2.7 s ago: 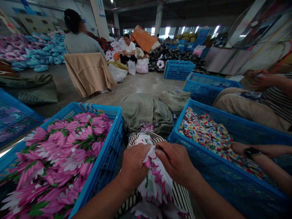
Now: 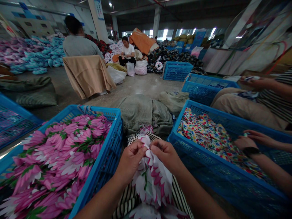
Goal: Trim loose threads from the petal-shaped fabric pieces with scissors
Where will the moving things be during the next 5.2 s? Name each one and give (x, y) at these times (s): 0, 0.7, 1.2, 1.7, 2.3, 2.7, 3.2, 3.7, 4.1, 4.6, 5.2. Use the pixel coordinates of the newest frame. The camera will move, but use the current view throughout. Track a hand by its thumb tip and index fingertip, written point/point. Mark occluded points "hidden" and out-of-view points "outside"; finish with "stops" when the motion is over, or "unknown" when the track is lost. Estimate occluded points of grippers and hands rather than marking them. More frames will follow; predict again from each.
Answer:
pink and white fabric petal piece: (148, 151) (152, 153) (150, 149) (150, 149) (158, 138) (162, 148) (114, 151) hidden hidden hidden hidden
pink and white fabric petal piece: hidden hidden hidden hidden hidden hidden hidden (156, 186) (164, 176) (171, 152) (175, 145)
small thread snip scissors: hidden (161, 145) (159, 144) (167, 146) (173, 135) (185, 140) (185, 149) (185, 156) (185, 161) (188, 152) (191, 141)
left hand: (147, 147)/(146, 153) (150, 151)/(152, 162) (151, 148)/(150, 145) (144, 138)/(146, 142) (158, 143)/(161, 147) (145, 141)/(146, 139) (99, 138)/(111, 138) (149, 177)/(149, 170) (162, 165)/(160, 169) (172, 139)/(170, 142) (179, 147)/(179, 136)
right hand: (150, 147)/(151, 150) (153, 148)/(156, 153) (153, 144)/(154, 149) (164, 147)/(160, 148) (163, 139)/(167, 144) (173, 156)/(177, 156) (166, 165)/(165, 160) (173, 180)/(172, 173) (175, 162)/(172, 161) (177, 146)/(179, 148) (182, 142)/(184, 144)

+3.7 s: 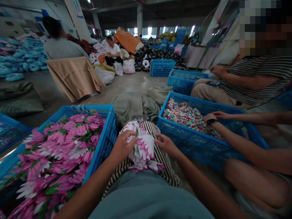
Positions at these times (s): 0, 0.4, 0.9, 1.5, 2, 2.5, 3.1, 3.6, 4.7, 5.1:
pink and white fabric petal piece: (142, 144) (148, 138) (151, 123) (153, 118) (151, 117) (145, 120) (145, 119) (140, 120) stops
small thread snip scissors: (161, 125) (162, 129) (163, 123) (164, 115) (159, 112) (152, 115) hidden hidden hidden hidden
left hand: (138, 139)/(138, 136) (146, 132)/(145, 135) (151, 114)/(151, 117) (156, 118)/(156, 112) (148, 116)/(150, 116) (144, 120)/(147, 119) (144, 112)/(142, 116) (136, 113)/(137, 113) (140, 120)/(139, 125) (140, 120)/(140, 125)
right hand: (155, 143)/(156, 140) (156, 130)/(155, 132) (156, 119)/(157, 120) (158, 116)/(159, 117) (155, 114)/(154, 113) (152, 120)/(148, 116) (148, 112)/(149, 113) (142, 120)/(146, 125) (145, 116)/(145, 125) (146, 118)/(149, 127)

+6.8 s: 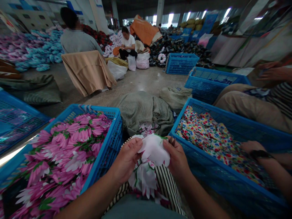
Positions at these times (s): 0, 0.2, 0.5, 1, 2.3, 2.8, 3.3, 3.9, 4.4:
pink and white fabric petal piece: (154, 150) (153, 148) (143, 149) (143, 153) (147, 160) (143, 148) (146, 152) (147, 148) (148, 152)
small thread snip scissors: (171, 141) (169, 142) (158, 149) hidden hidden hidden hidden hidden hidden
left hand: (143, 141)/(144, 145) (144, 144)/(141, 145) (137, 135)/(135, 137) (146, 147)/(143, 150) (154, 158)/(152, 162) (143, 134)/(141, 139) (149, 143)/(146, 143) (146, 143)/(144, 143) (147, 145)/(149, 146)
right hand: (164, 140)/(164, 143) (163, 142)/(163, 144) (150, 151)/(150, 155) (156, 151)/(152, 154) (156, 156)/(162, 167) (147, 154)/(150, 158) (146, 147)/(150, 144) (150, 139)/(153, 144) (148, 145)/(151, 150)

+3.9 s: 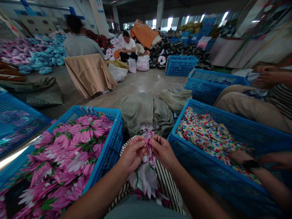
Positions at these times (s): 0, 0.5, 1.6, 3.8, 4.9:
pink and white fabric petal piece: (148, 147) (149, 150) (144, 142) hidden hidden
pink and white fabric petal piece: hidden hidden hidden (148, 152) (142, 153)
right hand: (151, 139)/(154, 144) (149, 144)/(152, 149) (145, 140)/(143, 138) (154, 143)/(153, 142) (149, 148)/(151, 145)

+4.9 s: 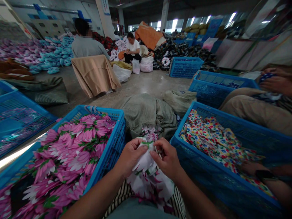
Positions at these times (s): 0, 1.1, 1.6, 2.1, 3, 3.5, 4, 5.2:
pink and white fabric petal piece: (145, 156) (149, 160) (149, 159) (150, 151) (145, 155) (147, 158) (146, 156) (148, 155)
left hand: (149, 147)/(147, 146) (151, 150)/(151, 151) (151, 149)/(151, 151) (153, 155)/(151, 155) (146, 148)/(150, 152) (151, 158)/(143, 169) (155, 166)/(154, 174) (154, 160)/(153, 171)

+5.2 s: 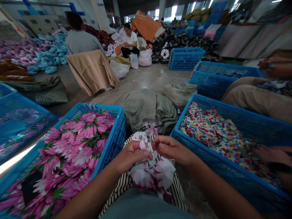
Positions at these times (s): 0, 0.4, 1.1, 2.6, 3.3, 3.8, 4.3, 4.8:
pink and white fabric petal piece: (145, 148) (142, 143) (143, 141) (142, 142) hidden hidden hidden hidden
pink and white fabric petal piece: (165, 173) (165, 173) (165, 173) (165, 173) (165, 173) (166, 174) (154, 144) (145, 142)
left hand: (150, 153)/(150, 162) (143, 135)/(143, 138) (142, 137)/(141, 138) (137, 130)/(141, 133) unknown
right hand: (158, 145)/(154, 150) (155, 145)/(153, 146) (144, 137)/(148, 141) (154, 140)/(154, 143) (172, 151)/(174, 157) (168, 166)/(170, 164) (164, 141)/(163, 141) (157, 137)/(159, 137)

